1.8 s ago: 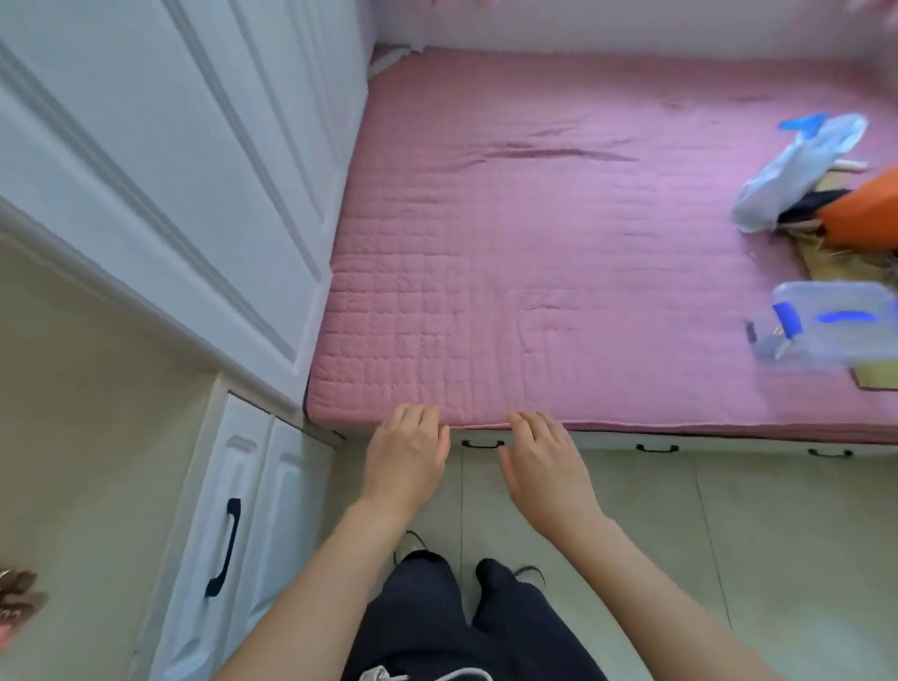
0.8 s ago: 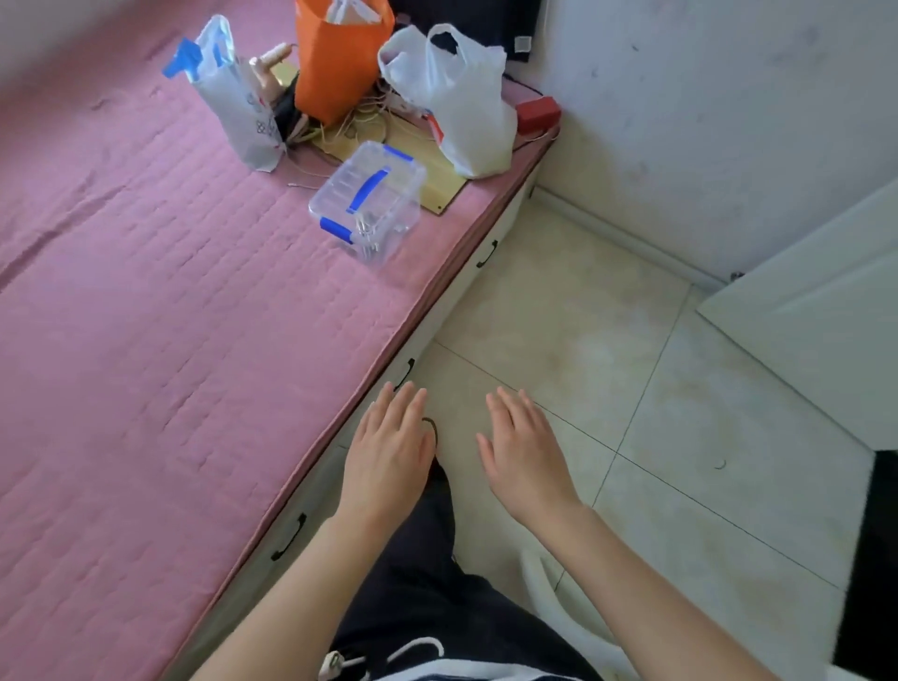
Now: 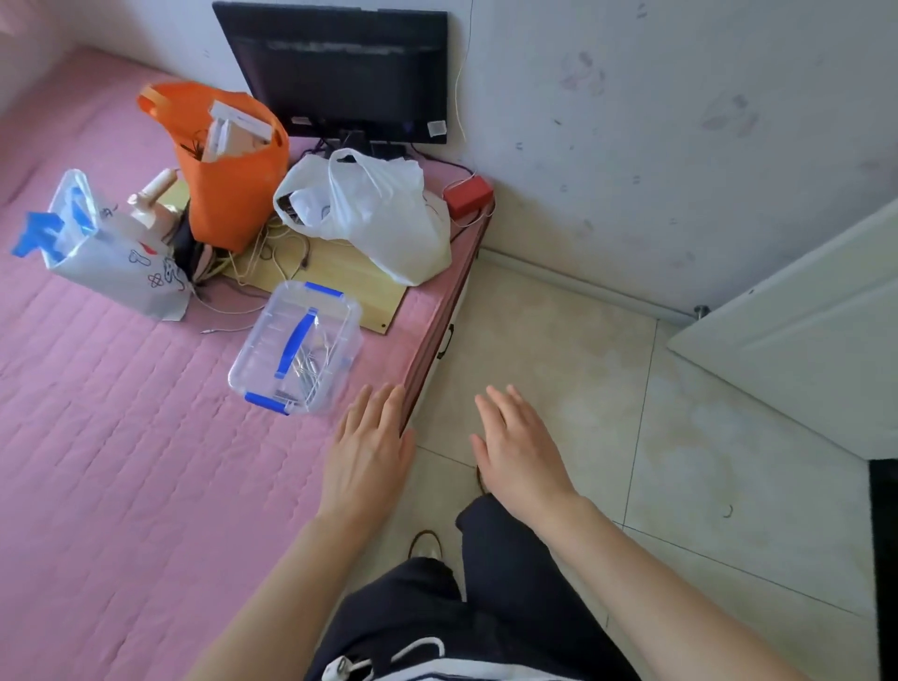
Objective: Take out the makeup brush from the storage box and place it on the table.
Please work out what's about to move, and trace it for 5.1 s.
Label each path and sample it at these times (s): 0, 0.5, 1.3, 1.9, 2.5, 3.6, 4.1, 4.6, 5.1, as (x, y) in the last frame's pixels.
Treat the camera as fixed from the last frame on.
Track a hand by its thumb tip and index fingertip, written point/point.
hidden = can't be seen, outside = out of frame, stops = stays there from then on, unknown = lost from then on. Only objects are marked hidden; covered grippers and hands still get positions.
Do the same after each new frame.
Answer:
left hand: (407, 429)/(395, 391) (405, 323)/(386, 303) (299, 367)/(276, 359) (267, 393)/(248, 398) (262, 403)/(264, 412) (276, 425)/(283, 418) (268, 393)/(248, 394) (301, 356)/(284, 349) (287, 348)/(273, 341)
right hand: (475, 432)/(483, 395) (463, 298)/(453, 268) (339, 300)/(323, 286) (315, 299)/(301, 283) (321, 294)/(292, 280) (333, 286)/(320, 283) (324, 290)/(305, 279) (313, 334)/(296, 328) (315, 323)/(293, 323)

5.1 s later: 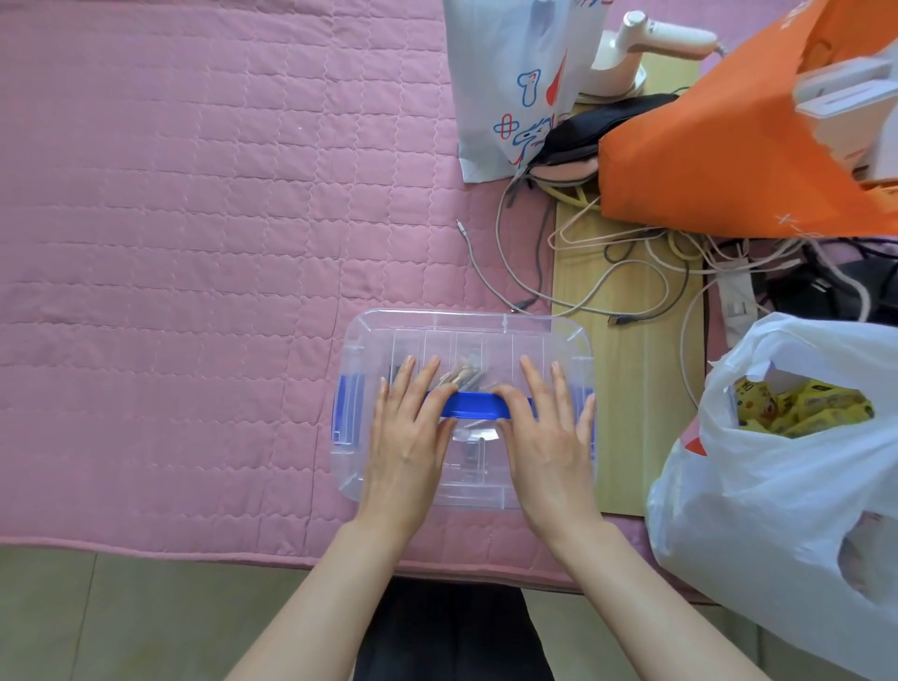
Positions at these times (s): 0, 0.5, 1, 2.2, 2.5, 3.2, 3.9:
clear lid with blue handle: (473, 404) (479, 298) (468, 228) (461, 272) stops
left hand: (447, 419)/(453, 388) (448, 309)/(454, 282) (445, 233)/(447, 215) (442, 260)/(439, 247) (435, 283)/(437, 263) (406, 415)/(412, 402) (398, 397)/(404, 376)
right hand: (514, 436)/(501, 398) (523, 326)/(508, 290) (498, 237)/(491, 221) (484, 265)/(492, 230) (493, 289)/(495, 247) (495, 444)/(496, 394) (503, 390)/(512, 379)

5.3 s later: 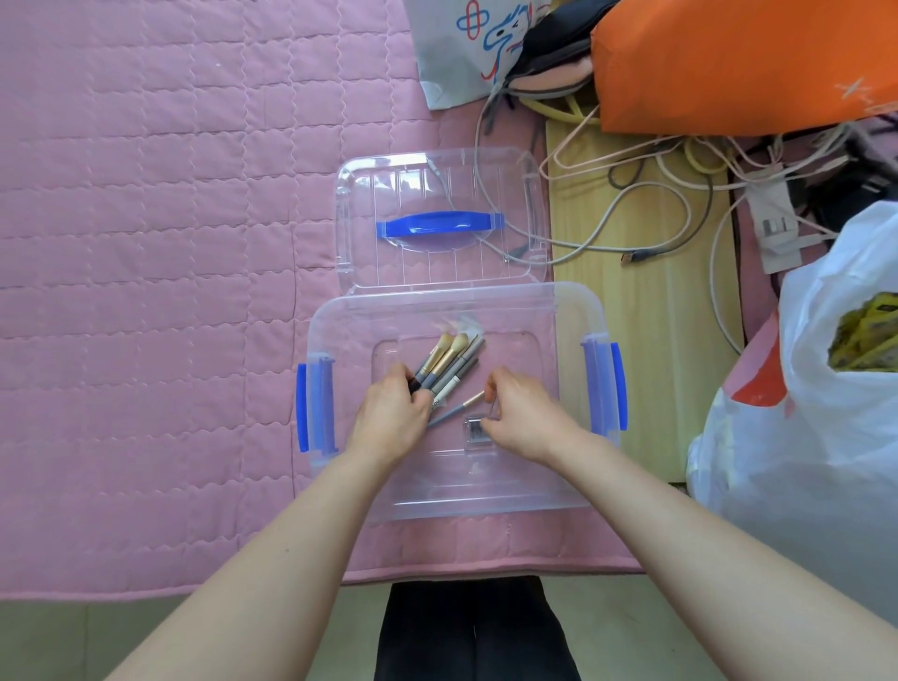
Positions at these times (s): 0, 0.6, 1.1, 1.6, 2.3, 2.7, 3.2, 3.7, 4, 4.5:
black lipstick tube: (413, 383) (427, 373) (411, 376) (416, 380) hidden hidden (366, 402) (196, 667) hidden hidden
gray makeup pencil: (457, 364) (457, 364) (457, 364) (457, 364) (450, 374) (458, 370) (374, 365) outside hidden hidden
white makeup pencil with brown cap: (448, 389) (448, 389) (448, 389) (448, 389) (454, 400) (470, 396) (492, 404) (453, 645) hidden hidden
left hand: (417, 390)/(411, 390) (433, 377)/(424, 379) (406, 379)/(405, 379) (411, 384)/(408, 384) (434, 388)/(425, 384) (455, 390)/(436, 383) (386, 396)/(389, 422) (276, 605)/(312, 581) unknown
right hand: (489, 419)/(492, 398) (488, 427)/(469, 397) (485, 423)/(462, 403) (454, 390)/(455, 380) (476, 385)/(469, 375) (482, 401)/(487, 380) (496, 433)/(506, 432) (426, 591)/(400, 649) unknown

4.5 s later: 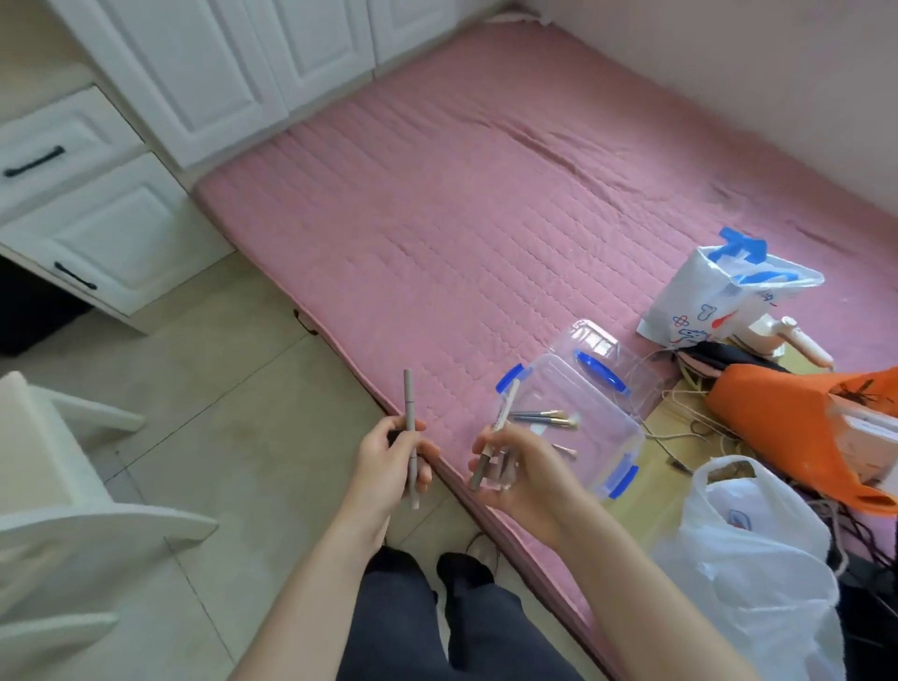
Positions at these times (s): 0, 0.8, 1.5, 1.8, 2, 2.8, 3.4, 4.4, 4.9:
black lipstick tube: (394, 437) (54, 451) outside outside outside outside outside hidden hidden
small silver square eyeshadow: (500, 470) (127, 456) (93, 289) hidden hidden hidden hidden hidden hidden
gray makeup pencil: (411, 435) outside outside outside outside outside outside outside outside
white makeup pencil with brown cap: (495, 433) (70, 434) (51, 263) (42, 177) (33, 159) outside outside outside outside
left hand: (416, 437)/(426, 431) (73, 438)/(89, 430) (7, 290)/(27, 297) (0, 216)/(19, 219) outside/(4, 194) outside outside outside outside
right hand: (478, 442)/(481, 442) (98, 426)/(92, 449) (70, 275)/(63, 283) (56, 192)/(57, 200) (44, 172)/(50, 183) outside outside outside outside

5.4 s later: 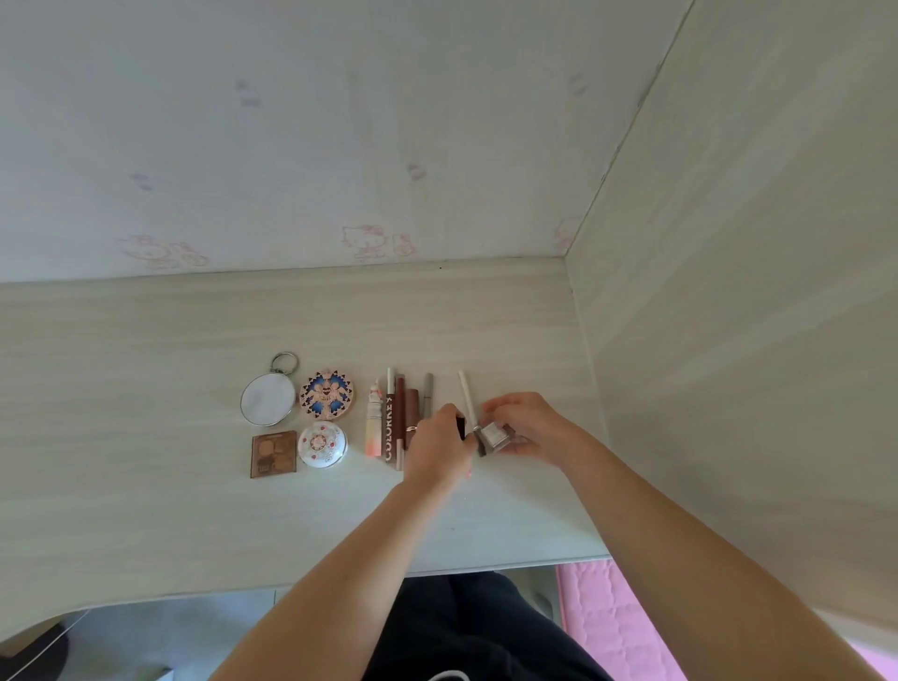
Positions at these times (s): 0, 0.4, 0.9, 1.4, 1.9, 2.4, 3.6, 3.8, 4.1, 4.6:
orange square eyeshadow: hidden hidden hidden hidden (543, 451) (514, 441) (476, 440) stops
small silver square eyeshadow: (494, 437) (505, 434) (499, 400) (490, 426) (499, 432) (482, 409) (475, 398) stops
white makeup pencil with brown cap: (471, 410) (442, 398) stops
left hand: (465, 432)/(463, 429) (482, 441)/(473, 425) (458, 428)/(454, 417) (456, 418)/(445, 406) (488, 438)/(505, 410) (468, 425)/(477, 403) (460, 421)/(470, 399) (466, 452)/(480, 420) (478, 537)/(505, 499) outside
right hand: (492, 424)/(481, 412) (510, 423)/(496, 408) (506, 405)/(487, 383) (475, 436)/(477, 398) (539, 404)/(529, 434) (509, 440)/(516, 425) (523, 450)/(529, 429) (517, 483)/(530, 456) (510, 579)/(536, 550) outside

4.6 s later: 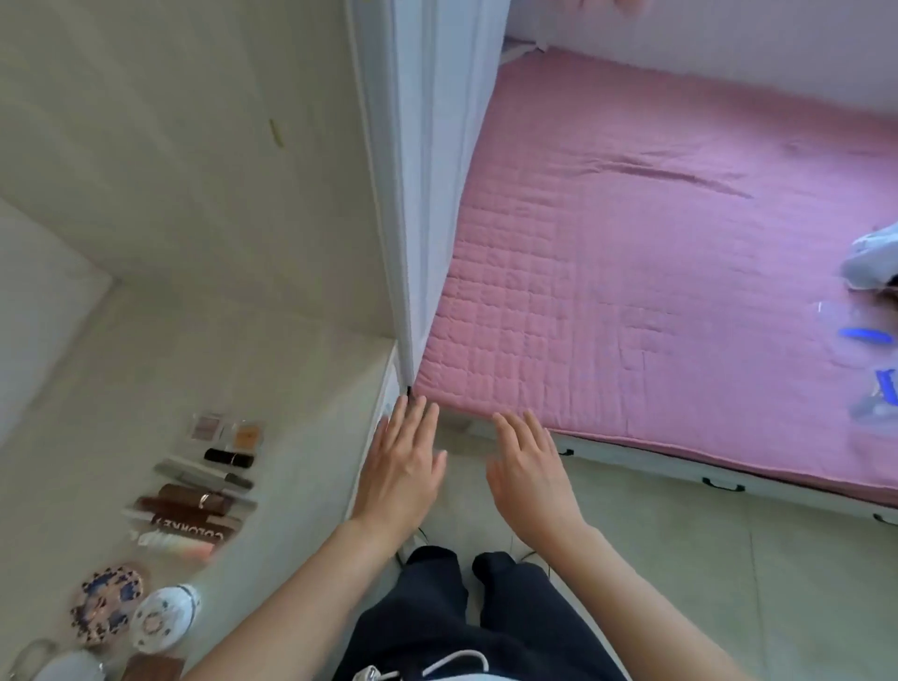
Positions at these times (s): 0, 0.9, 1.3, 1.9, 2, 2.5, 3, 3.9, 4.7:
left hand: (444, 442)/(432, 394) (820, 541)/(824, 493) outside outside outside outside outside outside outside/(893, 392)
right hand: (494, 455)/(499, 408) (848, 572)/(872, 540) outside outside outside outside outside outside outside

